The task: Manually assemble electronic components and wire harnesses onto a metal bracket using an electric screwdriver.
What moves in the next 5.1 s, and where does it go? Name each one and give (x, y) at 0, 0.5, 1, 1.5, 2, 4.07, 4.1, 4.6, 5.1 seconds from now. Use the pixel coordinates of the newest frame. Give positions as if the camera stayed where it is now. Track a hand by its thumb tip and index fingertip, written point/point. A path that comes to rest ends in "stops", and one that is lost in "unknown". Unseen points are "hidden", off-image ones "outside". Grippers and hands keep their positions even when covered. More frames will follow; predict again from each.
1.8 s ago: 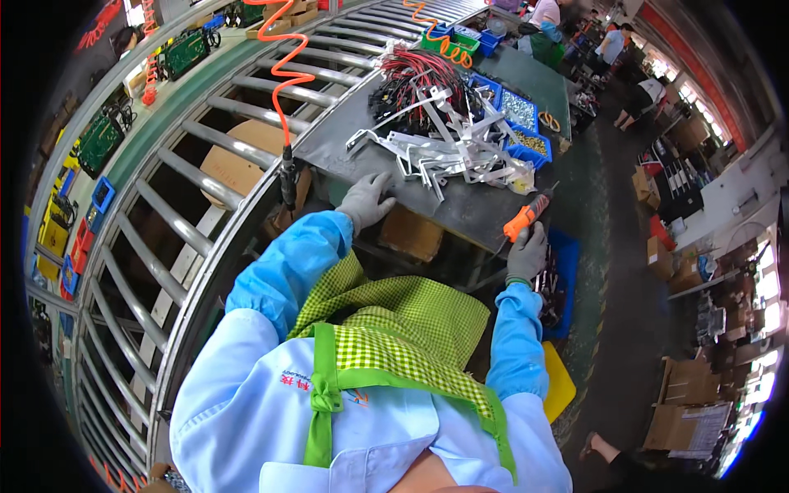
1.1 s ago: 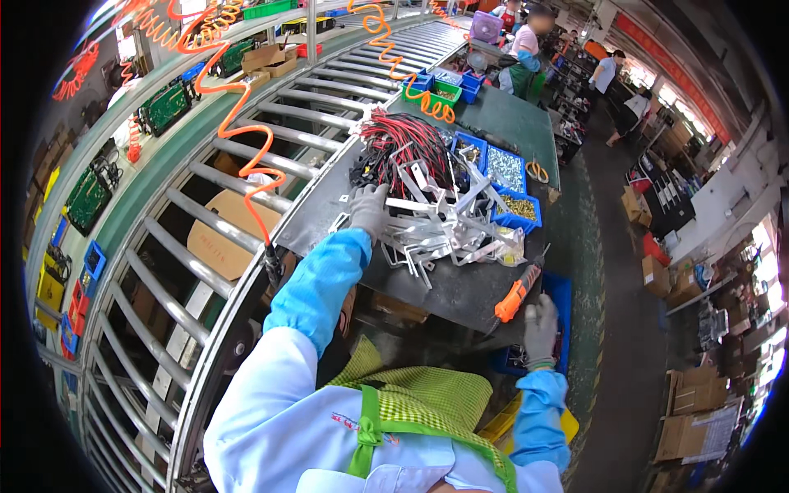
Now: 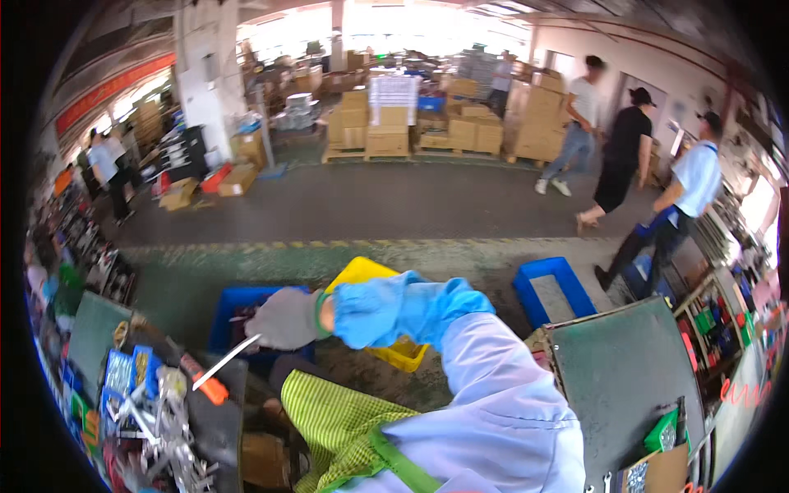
bent metal bracket: (228, 361) (209, 412) (134, 426) (93, 428) hidden (45, 247) (48, 252) (111, 208) (149, 89)
wire harness with black sensor: hidden hidden hidden hidden (64, 376) (94, 331) (95, 333) (150, 272) (83, 102)
left hand: (131, 443)/(115, 438) (162, 410)/(147, 401) (152, 492)/outside (159, 474)/(149, 477) unknown
right hand: (264, 340)/(264, 331) (229, 383)/(233, 375) (99, 393)/(93, 385) (108, 430)/(112, 425) unknown

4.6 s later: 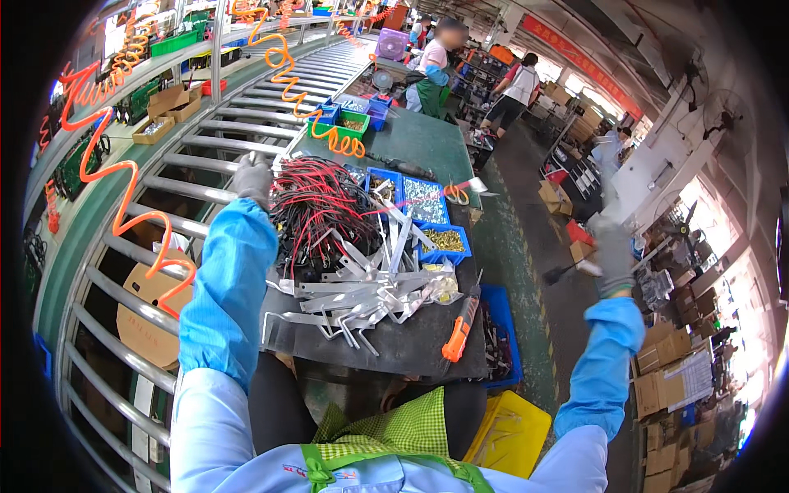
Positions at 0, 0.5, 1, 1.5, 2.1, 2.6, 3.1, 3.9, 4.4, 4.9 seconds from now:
bent metal bracket: (609, 207) (724, 254) (703, 352) (643, 377) (591, 436) (531, 446) (486, 392) (483, 383) (461, 371) (446, 371)
wire harness with black sensor: (563, 270) (699, 155) (613, 379) (546, 413) (413, 396) (410, 328) (451, 332) (525, 330) (488, 307) (477, 314)
left hand: (259, 151)/(255, 158) (313, 232)/(310, 219) (438, 229)/(421, 200) (531, 463)/(553, 428) (421, 420)/(428, 409) (409, 341)/(412, 325) (450, 315)/(458, 317) (500, 317)/(518, 319) (463, 299)/(480, 295) (454, 315)/(465, 306)
right hand: (593, 229)/(592, 220) (723, 239)/(717, 228) (686, 366)/(679, 362) (625, 384)/(620, 365) (585, 440)/(574, 436) (535, 464)/(527, 465) (486, 405)/(468, 409) (476, 403)/(461, 407) (454, 395)/(447, 401) (447, 398)/(438, 409)

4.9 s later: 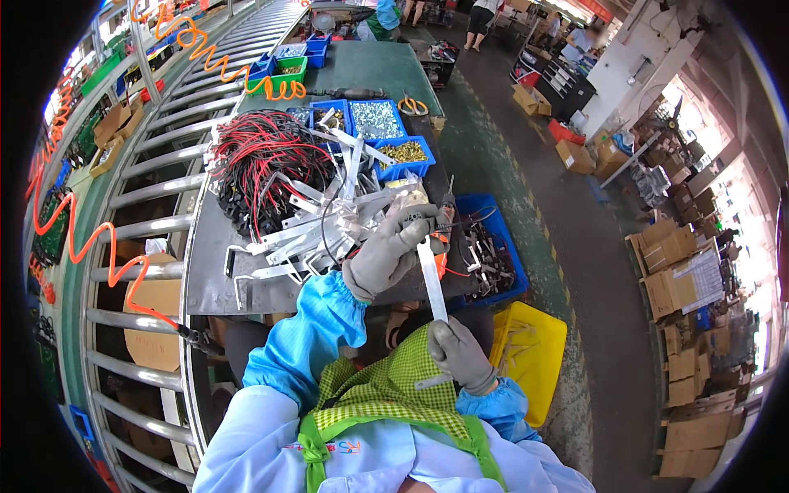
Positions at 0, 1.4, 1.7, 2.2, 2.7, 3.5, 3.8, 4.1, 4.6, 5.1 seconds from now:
bent metal bracket: (435, 293) (407, 326) (421, 308) (403, 276) (361, 278) (347, 271) (349, 254) (383, 246) (388, 266) (415, 267)
wire harness with black sensor: (454, 222) (418, 319) (431, 316) (406, 300) (376, 312) (339, 291) (346, 278) (371, 274) (374, 295) (384, 308)
small yellow plastic piece: hidden hidden hidden hidden hidden hidden (429, 213) (399, 261) (394, 280) (389, 298)
left hand: (424, 227)/(439, 215) (416, 307)/(421, 307) (428, 322)/(436, 311) (414, 303)/(417, 284) (358, 295)/(380, 295) (339, 294)/(347, 288) (344, 283)/(348, 264) (378, 282)/(378, 251) (378, 304)/(380, 286) (384, 318)/(391, 296)
right hand: (439, 324)/(433, 338) (408, 361)/(406, 384) (420, 335)/(417, 348) (405, 328)/(400, 321) (472, 294)/(460, 293) (416, 208)/(423, 201) (431, 211)/(434, 209) (404, 266)/(408, 251) (391, 296)/(382, 282) (402, 301)/(386, 291)

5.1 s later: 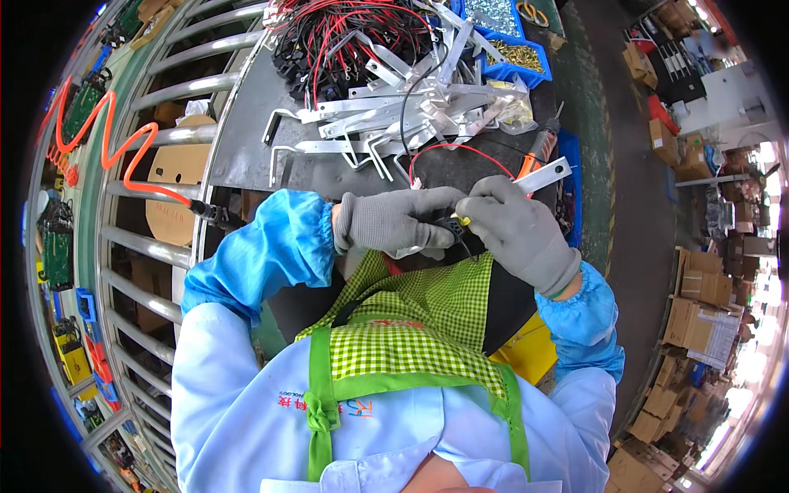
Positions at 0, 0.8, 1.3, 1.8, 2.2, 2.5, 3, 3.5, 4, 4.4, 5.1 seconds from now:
orange electric screwdriver: (536, 157) (536, 157) (536, 157) (536, 157) (536, 157) (536, 157) (536, 157) (536, 157) (536, 157) (525, 175) (651, 256)
bent metal bracket: (508, 194) (505, 193) (466, 200) (440, 188) (441, 162) (437, 165) (455, 138) (485, 171) (473, 190) (417, 185) (428, 223)
wire harness with black sensor: (454, 230) (458, 231) (451, 221) (434, 216) (433, 194) (428, 199) (444, 169) (459, 200) (450, 214) (402, 215) (409, 243)
small yellow plastic piece: (465, 221) (456, 216) (451, 214) (431, 207) (432, 186) (427, 190) (444, 159) (449, 184) (453, 210) (404, 208) hidden
left hand: (451, 244)/(465, 217) (460, 237)/(468, 223) (447, 226)/(455, 219) (428, 223)/(438, 208) (428, 203)/(437, 187) (423, 208)/(432, 194) (442, 178)/(446, 157) (466, 217)/(462, 185) (455, 232)/(455, 203) (402, 227)/(410, 203) (407, 248)/(420, 234)
right hand: (478, 229)/(465, 211) (479, 227)/(469, 209) (481, 213)/(465, 192) (526, 67)/(527, 62) (524, 57)/(525, 58) (522, 59)/(525, 59) (522, 122)/(523, 97) (456, 217)/(469, 182) (446, 230)/(469, 196) (537, 176)/(527, 161) (617, 227)/(636, 211)

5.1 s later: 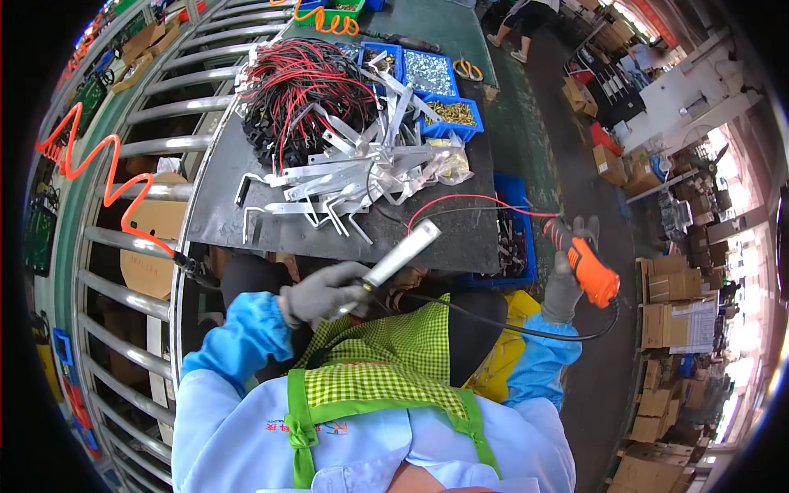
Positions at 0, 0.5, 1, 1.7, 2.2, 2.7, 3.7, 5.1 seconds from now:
orange electric screwdriver: (584, 264) (625, 285) (544, 313) (473, 290) (455, 301) (442, 295) (455, 244) (421, 248)
bent metal bracket: (382, 270) (421, 197) (417, 267) (420, 271) (420, 271) (422, 271) (408, 211) (380, 223)
wire harness with black sensor: (367, 288) (420, 222) (407, 287) (411, 288) (411, 288) (411, 288) (401, 231) (386, 229)
left hand: (366, 293)/(376, 280) (416, 213)/(420, 209) (412, 289)/(413, 286) (413, 291)/(413, 289) (416, 289)/(414, 289) (416, 291)/(415, 288) (402, 229)/(395, 212) (375, 133)/(379, 121)
right hand: (553, 249)/(569, 231) (607, 257)/(621, 244) (552, 353)/(571, 283) (482, 315)/(484, 271) (435, 326)/(446, 289) (428, 314)/(434, 282) (471, 234)/(452, 223) (376, 178)/(376, 166)

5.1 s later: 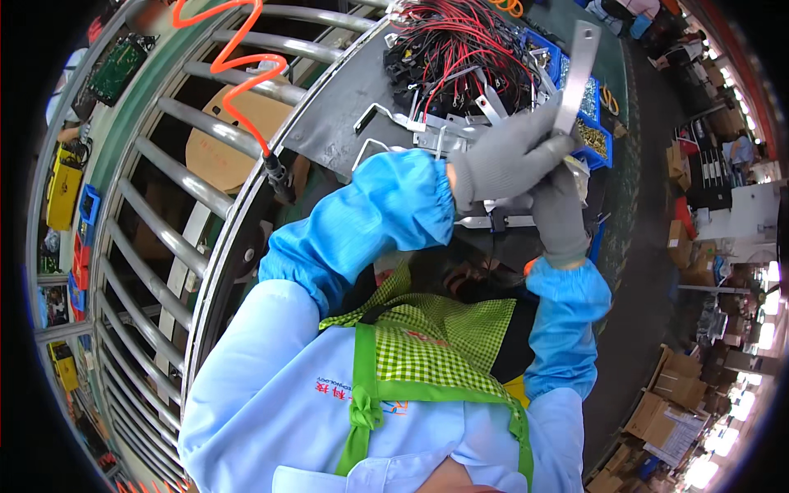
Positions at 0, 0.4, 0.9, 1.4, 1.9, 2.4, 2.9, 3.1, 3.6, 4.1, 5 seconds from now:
bent metal bracket: (567, 113) (480, 128) hidden hidden (690, 315) (502, 272) (498, 280) (502, 269) (514, 243) (496, 249) (483, 229)
wire harness with black sensor: hidden hidden (644, 63) (756, 263) (550, 370) (483, 211) (505, 204) (509, 234) (514, 258) (485, 273) (477, 249)
left hand: (558, 136)/(559, 124) (474, 241)/(486, 222) (482, 233)/(492, 214) (589, 188)/(599, 146) (491, 190)/(493, 205) (485, 174)/(517, 189) (492, 192)/(513, 198) (501, 221)/(518, 224) (509, 259)/(515, 254) (481, 250)/(493, 265) (479, 237)/(487, 230)
right hand: (527, 174)/(529, 162) (482, 156)/(477, 155) (704, 41)/(700, 33) unknown

